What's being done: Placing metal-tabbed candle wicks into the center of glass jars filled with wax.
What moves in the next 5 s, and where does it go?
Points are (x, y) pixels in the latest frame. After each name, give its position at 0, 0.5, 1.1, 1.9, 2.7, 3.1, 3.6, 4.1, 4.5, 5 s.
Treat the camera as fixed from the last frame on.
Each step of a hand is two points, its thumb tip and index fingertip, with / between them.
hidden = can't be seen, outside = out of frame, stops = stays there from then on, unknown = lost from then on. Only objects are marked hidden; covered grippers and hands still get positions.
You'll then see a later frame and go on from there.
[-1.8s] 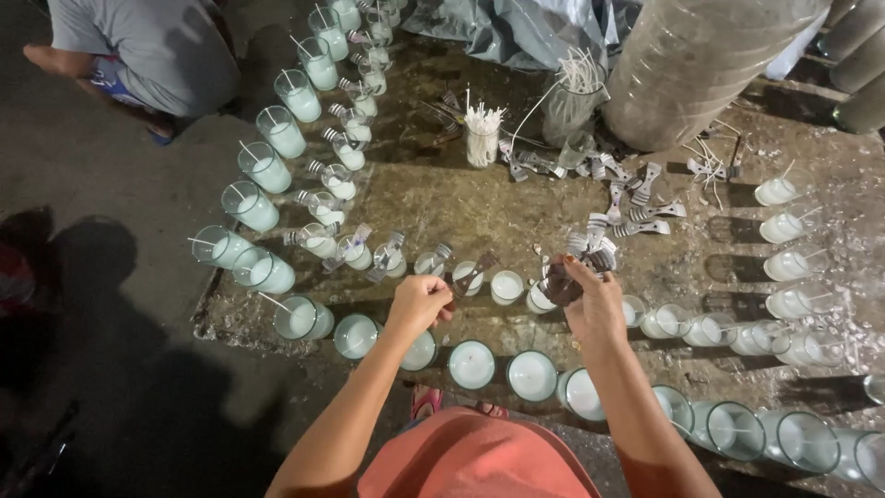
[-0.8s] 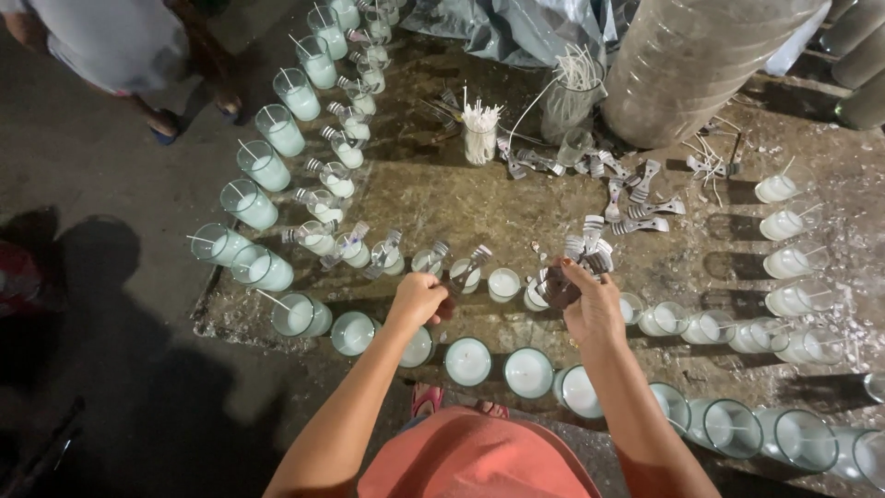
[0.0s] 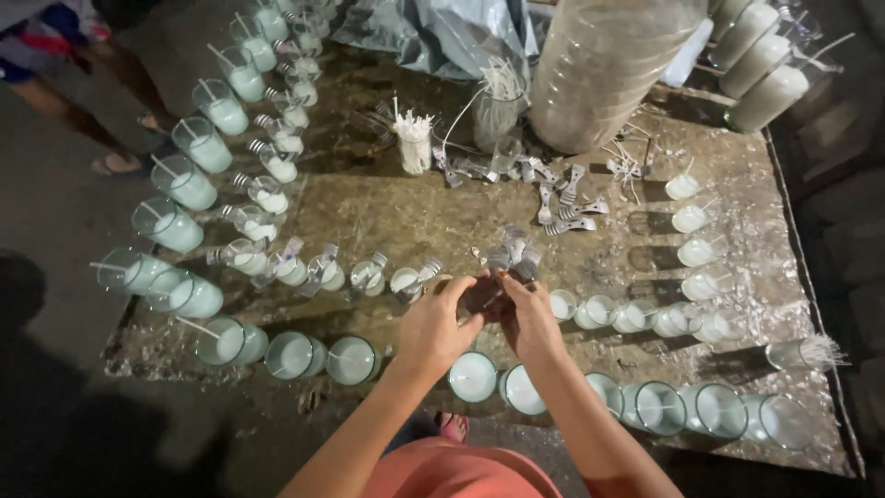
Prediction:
bunch of metal wick holders: (501, 274) (493, 282) (514, 290) (532, 294) (527, 292) (531, 294) (558, 308) (549, 308) (545, 305) (556, 294)
metal wick holder: (420, 278) (420, 278) (420, 278) (420, 278) (420, 278) (426, 276) (411, 284) (401, 284) (405, 286) hidden
metal wick holder: hidden (450, 292) (441, 293) (436, 279) (447, 292) (448, 290) (448, 290) (448, 290) (448, 290) (463, 291)
left hand: (481, 316)/(476, 283) (455, 299)/(456, 289) (429, 296)/(431, 292) (417, 301)/(419, 294) (421, 308)/(419, 310) (427, 259)/(432, 253) (418, 263)/(429, 258) (406, 265)/(417, 260) (409, 265)/(417, 260) (491, 293)/(496, 295)
right hand: (501, 277)/(503, 274) (490, 286)/(493, 279) (495, 301)/(509, 288) (519, 300)/(528, 298) (514, 294)/(517, 280) (516, 298)/(522, 283) (551, 311)/(555, 301) (540, 310)/(542, 298) (532, 307)/(537, 294) (542, 292)/(546, 283)

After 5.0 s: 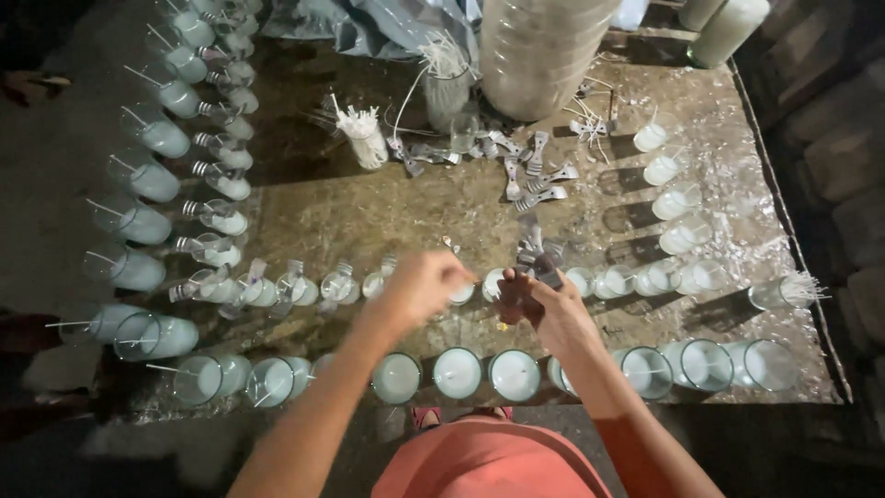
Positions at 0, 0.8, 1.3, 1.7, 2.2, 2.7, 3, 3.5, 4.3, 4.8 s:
bunch of metal wick holders: (528, 277) (519, 268) (561, 230) (564, 250) (564, 251) (560, 253) (564, 257) (552, 271) (605, 283) (612, 292)
metal wick holder: (438, 285) (465, 284) (460, 259) (467, 267) (466, 268) (462, 285) (464, 285) (468, 283) (477, 278) (477, 278)
metal wick holder: hidden hidden hidden hidden hidden hidden hidden (524, 274) (501, 280) (501, 282)
left hand: (462, 287)/(468, 287) (463, 284)/(459, 285) (444, 278)/(438, 280) (451, 286)/(448, 287) (450, 292)/(449, 289) (441, 308)/(441, 305) (449, 313)/(445, 310) (502, 269)/(495, 263) (499, 262)/(500, 261) (499, 262)/(506, 260)
right hand: (514, 278)/(517, 268) (524, 253)/(515, 256) (571, 223)/(563, 224) (571, 241)/(564, 242) (572, 245)/(566, 246) (569, 247)/(561, 249) (571, 251)/(564, 251) (550, 278)/(542, 276) (600, 285)/(594, 285) (600, 300)/(595, 303)

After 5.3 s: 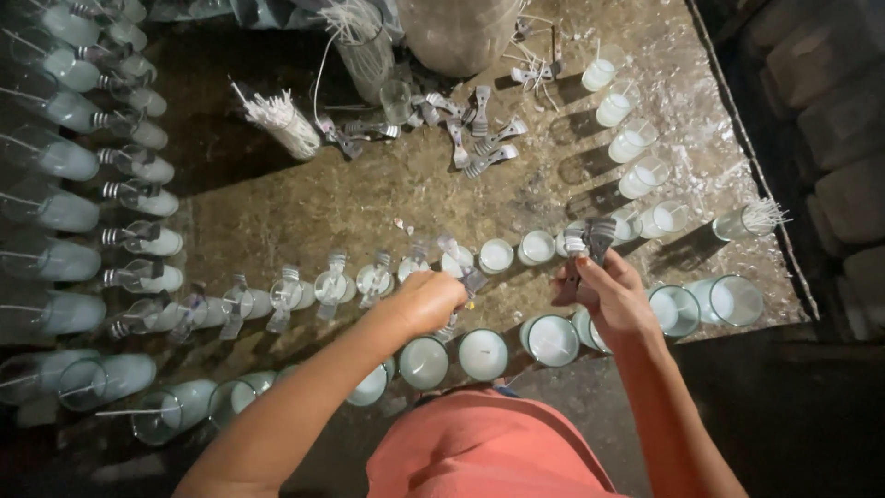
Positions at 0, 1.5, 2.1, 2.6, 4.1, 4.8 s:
bunch of metal wick holders: (584, 256) (607, 259) (636, 261) (626, 264) (629, 230) (607, 242)
purple-stained metal wick holder: (462, 297) (449, 302) (494, 267) (501, 261) hidden hidden
metal wick holder: hidden hidden hidden hidden (603, 234) (581, 244)
left hand: (448, 308)/(451, 313) (432, 282)/(432, 286) (484, 234)/(483, 238) (489, 225)/(489, 233) (586, 231)/(577, 230) (581, 233)/(579, 216)
right hand: (579, 260)/(575, 260) (599, 266)/(593, 263) (627, 271)/(621, 267) (619, 274)/(611, 273) (617, 239)/(614, 236) (594, 252)/(594, 251)

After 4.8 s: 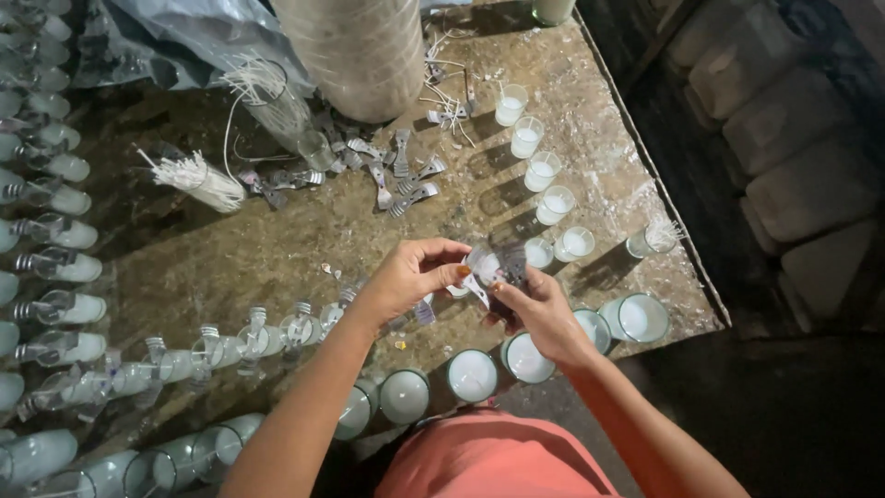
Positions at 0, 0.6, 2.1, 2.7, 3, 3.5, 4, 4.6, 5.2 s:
bunch of metal wick holders: (503, 274) (576, 262) (563, 254) (553, 264) (547, 263) (608, 251) (573, 232) (568, 251) (595, 233)
metal wick holder: (473, 279) hidden (499, 262) (494, 268) (496, 267) (497, 280) stops
metal wick holder: hidden hidden hidden hidden hidden (563, 260) (526, 238) (528, 248) (534, 265)
left hand: (468, 270)/(470, 252) (446, 256)/(456, 251) (486, 251)/(490, 251) (480, 247)/(482, 246) (481, 253)/(477, 242) (557, 245)/(567, 235) (517, 225)/(527, 206) (518, 232)/(527, 223) (563, 199)/(556, 203)
right hand: (491, 285)/(493, 282) (560, 271)/(563, 271) (549, 266)/(546, 264) (537, 279)/(538, 282) (539, 283)/(535, 285) (607, 257)/(593, 271) (574, 250)/(566, 252) (560, 257)/(555, 257) (587, 242)/(588, 247)

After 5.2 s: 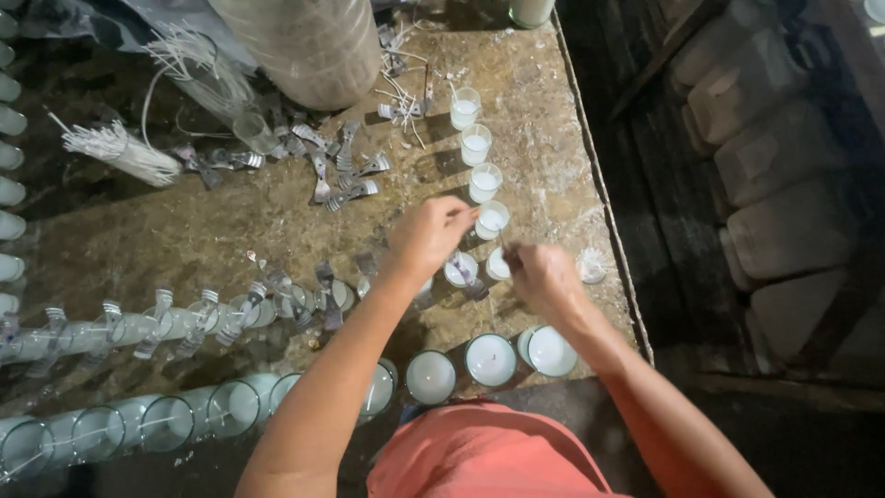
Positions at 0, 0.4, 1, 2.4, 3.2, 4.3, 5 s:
bunch of metal wick holders: (513, 259) (540, 265) (542, 274) hidden hidden hidden hidden
small bunch of metal wick holders: (347, 183) (347, 183) (347, 183) (347, 183) (347, 183) hidden (449, 238)
left hand: (478, 220)/(477, 222) (487, 239)/(489, 231) (483, 240)/(487, 237) (475, 210)/(484, 209) (474, 211)/(478, 204) (415, 192)/(423, 190) (346, 195)/(341, 198)
right hand: (501, 267)/(507, 272) (534, 268)/(522, 250) (541, 274)/(524, 267) (514, 202)/(509, 194) (524, 211)/(510, 206) (443, 188)/(446, 179) (425, 194)/(405, 201)

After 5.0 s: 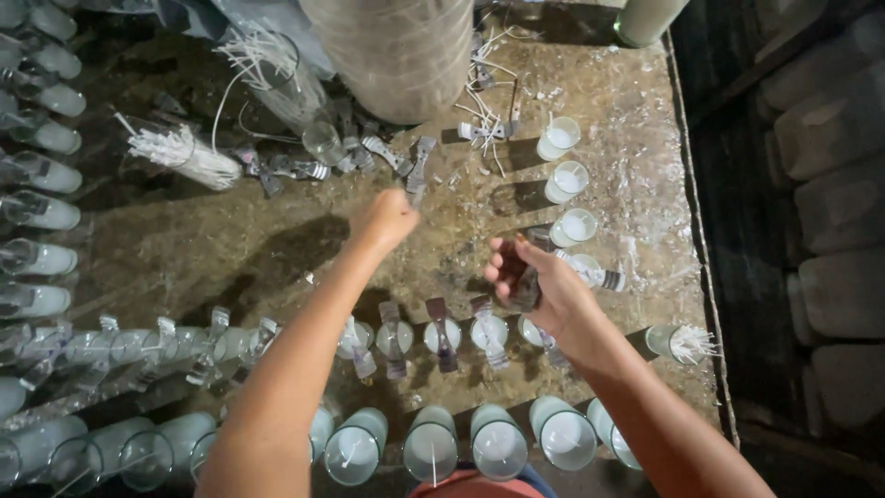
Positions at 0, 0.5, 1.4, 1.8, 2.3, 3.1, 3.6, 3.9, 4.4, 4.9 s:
small bunch of metal wick holders: (520, 275) (529, 272) (491, 274) (517, 308) (509, 312) (541, 321) (649, 273) (642, 251) (598, 204) (605, 208)
metal wick holder: (304, 169) (304, 169) (304, 169) (316, 166) (311, 181) (290, 199) (385, 203) hidden hidden hidden
metal wick holder: hidden hidden hidden hidden hidden hidden hidden (608, 257) (582, 214) (588, 213)
left hand: (415, 218)/(408, 218) (303, 188)/(292, 193) (430, 277)/(431, 274) (296, 179)/(297, 149) (308, 196)/(310, 194) (278, 200)/(252, 203) (358, 196)/(356, 192) (579, 239)/(576, 237) (554, 202)/(550, 197) (558, 202)/(558, 200)
right hand: (518, 242)/(492, 245) (511, 241)/(499, 242) (462, 241)/(456, 242) (502, 253)/(493, 257) (497, 266)/(483, 265) (513, 284)/(491, 277) (636, 238)/(624, 244) (642, 256)/(628, 251) (604, 210)/(604, 210) (616, 207)/(617, 213)

